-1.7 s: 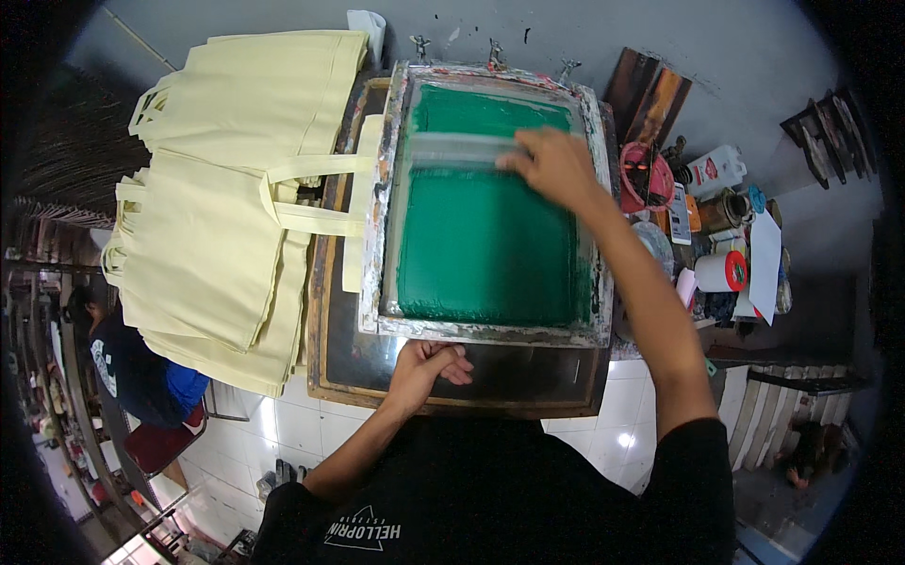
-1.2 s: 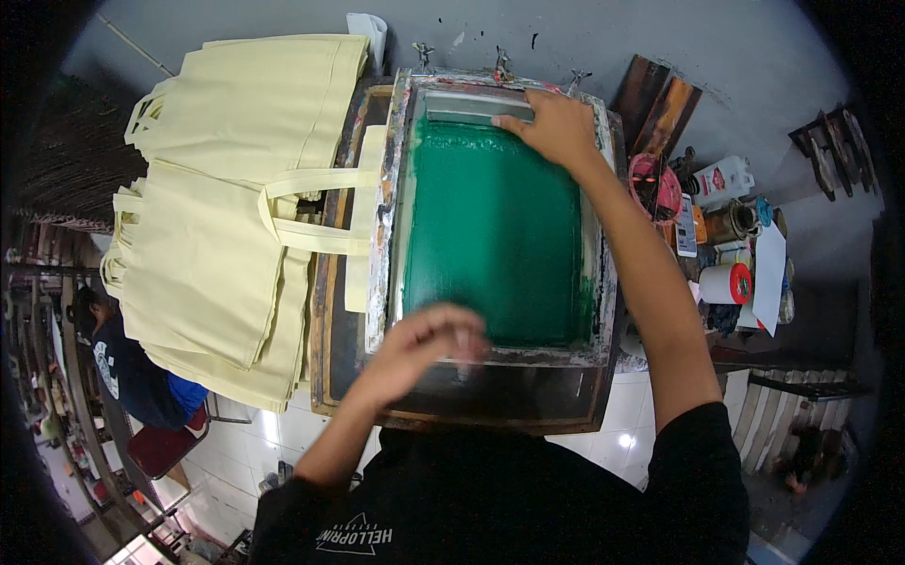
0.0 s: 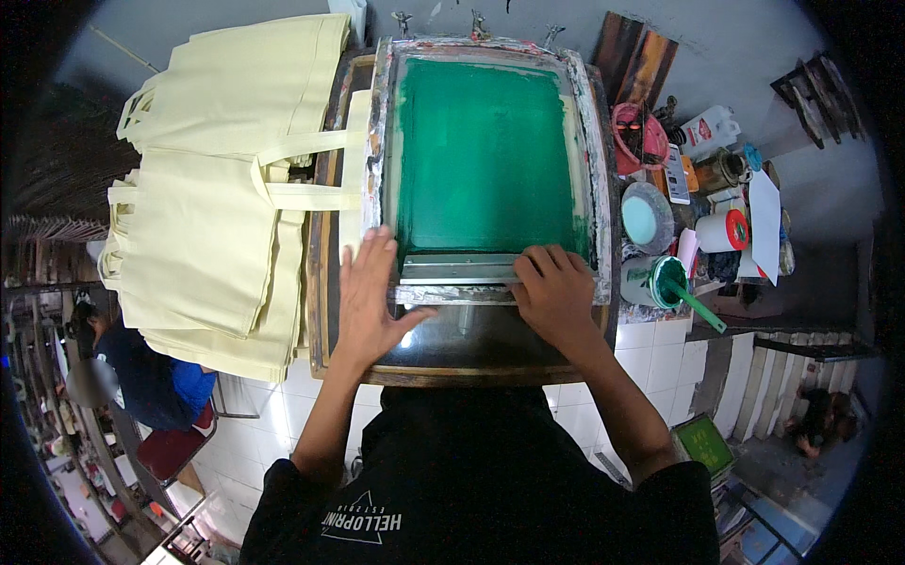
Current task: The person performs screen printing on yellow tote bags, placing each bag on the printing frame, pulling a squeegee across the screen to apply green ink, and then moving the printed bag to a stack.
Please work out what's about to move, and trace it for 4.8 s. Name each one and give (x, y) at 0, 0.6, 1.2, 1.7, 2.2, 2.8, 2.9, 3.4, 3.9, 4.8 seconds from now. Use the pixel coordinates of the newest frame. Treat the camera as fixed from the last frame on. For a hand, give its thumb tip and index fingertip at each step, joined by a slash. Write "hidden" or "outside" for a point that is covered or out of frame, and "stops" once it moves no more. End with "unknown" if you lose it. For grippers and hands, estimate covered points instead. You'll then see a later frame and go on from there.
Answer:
green-inked screen printing frame: (486, 167) outside outside outside outside outside outside outside outside hidden
yellow tote bag: (352, 177) (352, 177) (461, 169) (186, 241) (110, 385) (110, 385) (110, 385) (110, 385) hidden hidden
yellow tote bag: (198, 240) (198, 240) (198, 240) (198, 240) (198, 240) (199, 260) (190, 263) (399, 193) (443, 182) (451, 180)
left hand: (429, 308)/(393, 237) (361, 194)/(317, 151) (351, 181)/(337, 171) (101, 254)/(84, 246) (296, 198)/(281, 165) (199, 218)/(209, 203) (177, 198)/(187, 183) (497, 124)/(504, 105) (539, 120)/(544, 101) (576, 169)/(553, 110)
right hand: (513, 282)/(523, 270) outside unknown

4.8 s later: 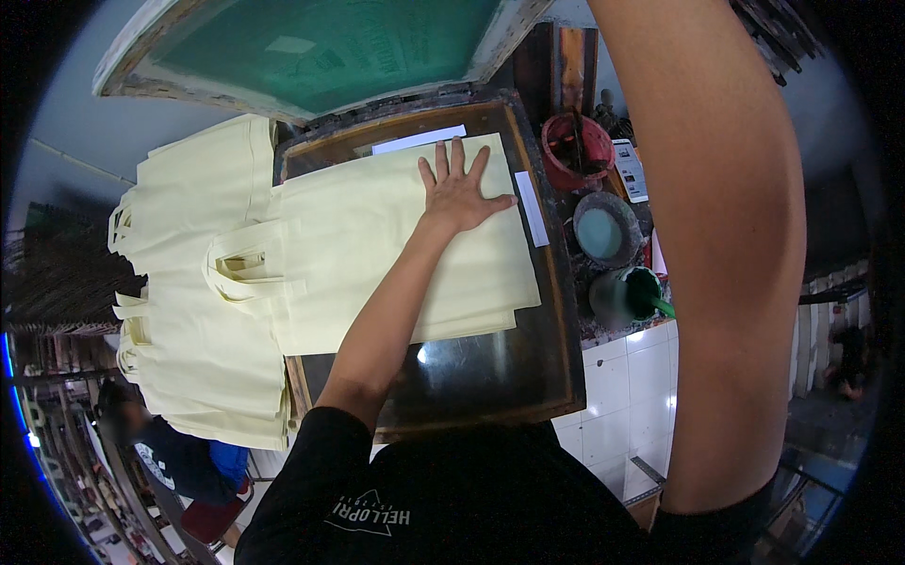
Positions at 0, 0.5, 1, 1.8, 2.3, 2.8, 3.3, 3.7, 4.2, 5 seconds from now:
green-inked screen printing frame: hidden hidden hidden (421, 226) (421, 231) (410, 236) (410, 236) (410, 236) (389, 233) (364, 39)
metal squeegee: hidden hidden hidden (409, 328) (384, 140) (369, 139) (385, 209) (412, 331) (391, 329) hidden
yellow tote bag: (403, 243) (405, 239) (407, 242) (287, 267) (287, 267) (287, 267) (287, 267) (287, 267) (287, 267) (380, 245)
left hand: (515, 203)/(481, 148) (520, 199)/(475, 145) (519, 188)/(469, 133) (411, 369)/(420, 378) (402, 376)/(417, 375) (339, 161)/(330, 140) (356, 218)/(349, 209) (374, 342)/(367, 326) (358, 375)/(248, 341) (268, 262)/(263, 261)

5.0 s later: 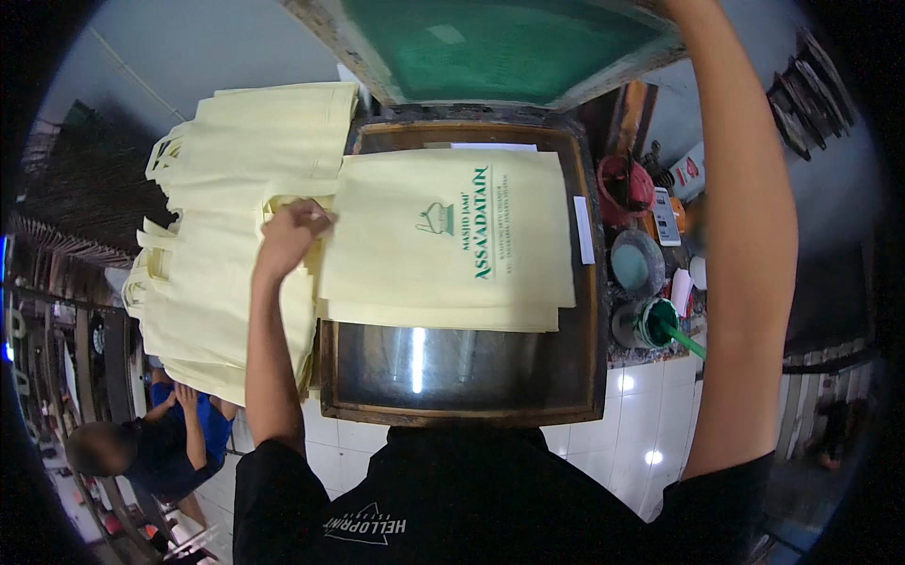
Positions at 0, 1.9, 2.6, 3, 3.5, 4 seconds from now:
green-inked screen printing frame: (481, 42) (468, 41) (472, 46) (468, 114) (477, 225) (480, 230)
metal squeegee: hidden hidden hidden (483, 51) (459, 312) (467, 140)
yellow tote bag: (452, 229) (160, 380) (160, 380) (160, 380) (160, 380) hidden
yellow tote bag: (438, 318) (453, 235) (454, 235) (347, 238) stops
left hand: (326, 221)/(319, 220) (568, 221)/(546, 168) (574, 218)/(537, 160) (500, 207)/(496, 174) (450, 354)/(456, 372) (441, 360)/(455, 365)
right hand: outside outside outside (539, 62)/(577, 70) (494, 316)/(520, 304) (484, 149)/(504, 136)

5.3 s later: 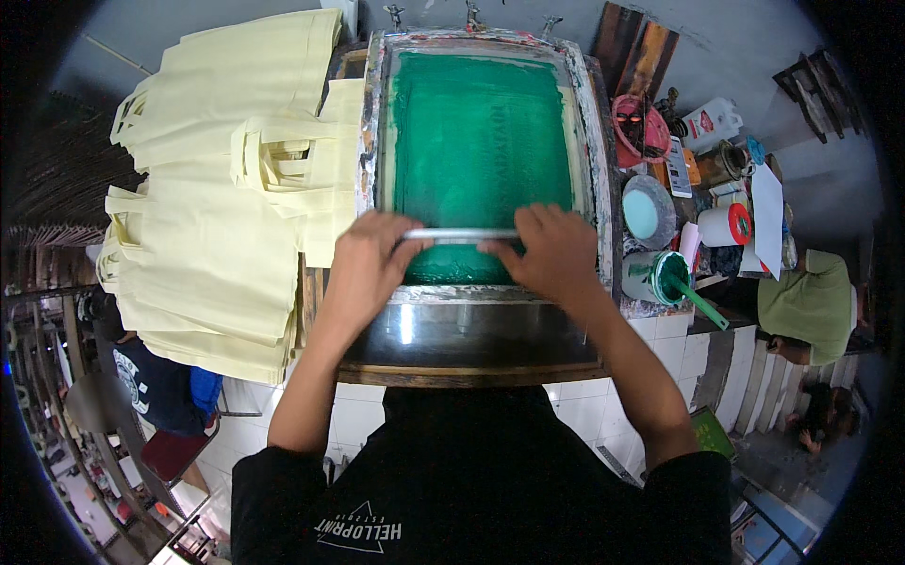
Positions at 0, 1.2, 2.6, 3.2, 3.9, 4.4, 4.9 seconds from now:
green-inked screen printing frame: (481, 162) outside outside outside outside (479, 3) (481, 161)
metal squeegee: (460, 237) hidden hidden hidden hidden outside (471, 224)
yellow tote bag: (332, 177) (466, 165) (195, 211) (195, 211) hidden hidden hidden
yellow tote bag: hidden (452, 257) (439, 179) hidden hidden (328, 173) (328, 173)
left hand: (421, 243)/(416, 230) (357, 202)/(331, 190) (460, 101)/(454, 88) unknown

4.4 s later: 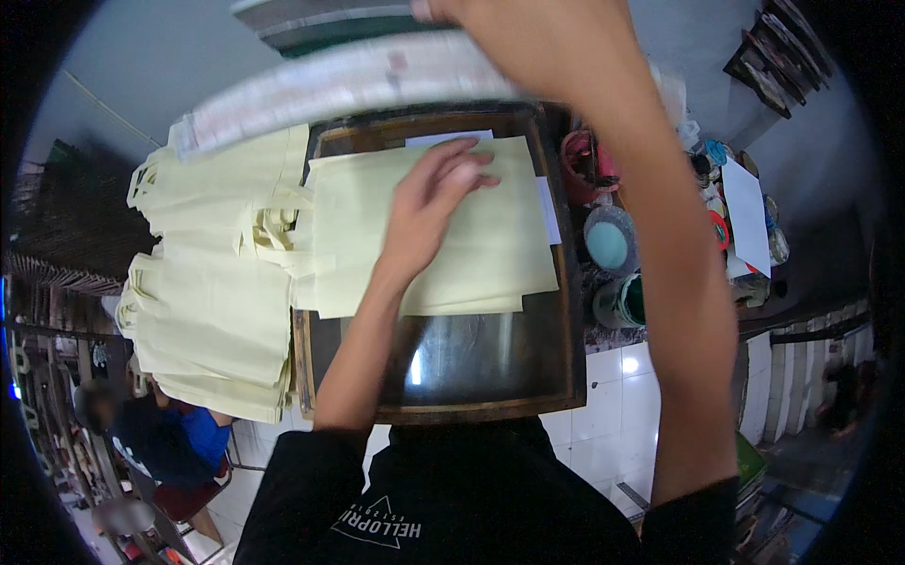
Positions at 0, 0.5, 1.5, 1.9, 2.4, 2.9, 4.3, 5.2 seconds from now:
green-inked screen printing frame: (410, 78) (442, 218) (440, 220) (440, 220) (440, 220) (440, 220) (416, 28) (415, 22)
metal squeegee: (368, 17) (424, 276) (419, 121) (416, 148) (420, 245) (434, 320) outside outside
yellow tote bag: (431, 226) (431, 226) (431, 226) (431, 226) (431, 226) (431, 226) (230, 265) (129, 420)
yellow tote bag: hidden hidden hidden hidden hidden hidden (401, 234) (432, 228)
left hand: (466, 173)/(458, 144) (435, 347)/(443, 366) (422, 358)/(444, 358) (389, 152)/(381, 139) (391, 254)/(382, 245) (394, 348)/(355, 299) (139, 316)/(126, 312) (532, 203)/(502, 154)
right hand: (430, 8)/(479, 7) (458, 283)/(478, 272) (435, 124)/(459, 107) (428, 156)/(462, 137) (437, 255)/(475, 235) (476, 327)/(480, 315) outside outside

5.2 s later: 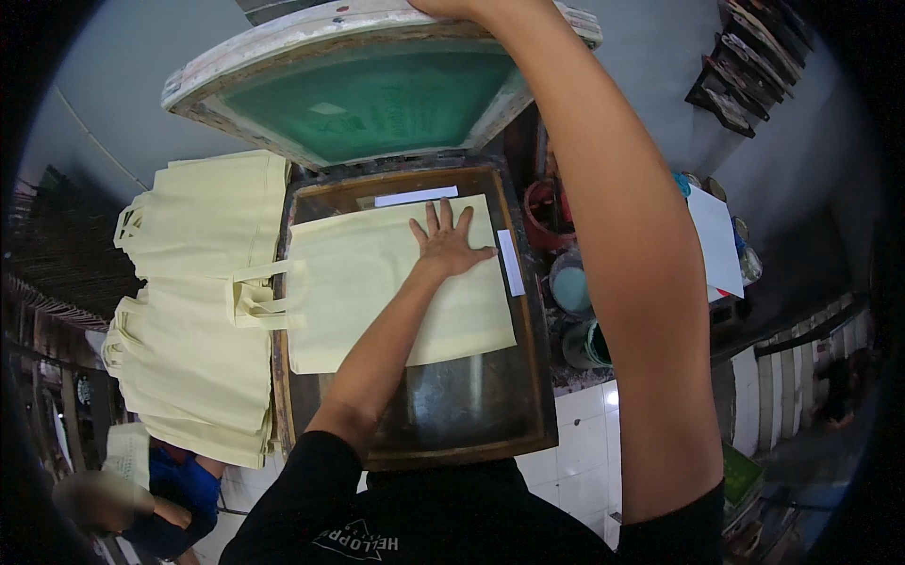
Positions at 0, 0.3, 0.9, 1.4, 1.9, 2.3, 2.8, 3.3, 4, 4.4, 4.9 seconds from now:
green-inked screen printing frame: (379, 88) (375, 86) (382, 91) (405, 268) (406, 271) (414, 277) (404, 277) (404, 277) (404, 277) (390, 250) (379, 125)
metal squeegee: (297, 6) (296, 4) (334, 192) (378, 322) (390, 371) (388, 236) (392, 187) (383, 236) (402, 370) (367, 308) (331, 42)
yellow tote bag: (400, 285) (401, 280) (399, 283) (297, 297) (297, 297) (297, 297) (297, 297) (297, 297) (297, 297) (297, 297) (396, 279)
left hand: (495, 256)/(465, 210) (498, 253)/(468, 207) (503, 240)/(461, 191) (389, 394)/(403, 400) (402, 397)/(410, 413) (399, 403)/(410, 412) (387, 366)/(400, 359) (362, 241)/(353, 233) (372, 402)/(339, 355) (316, 365)/(221, 324) (321, 316)/(295, 296)
right hand: outside outside outside (425, 334)/(430, 320) (430, 370)/(440, 361) (417, 236)/(423, 223) (401, 196)/(430, 183) (400, 242)/(432, 225) (438, 377)/(446, 363) (439, 317)/(442, 298) (369, 47)/(406, 26)

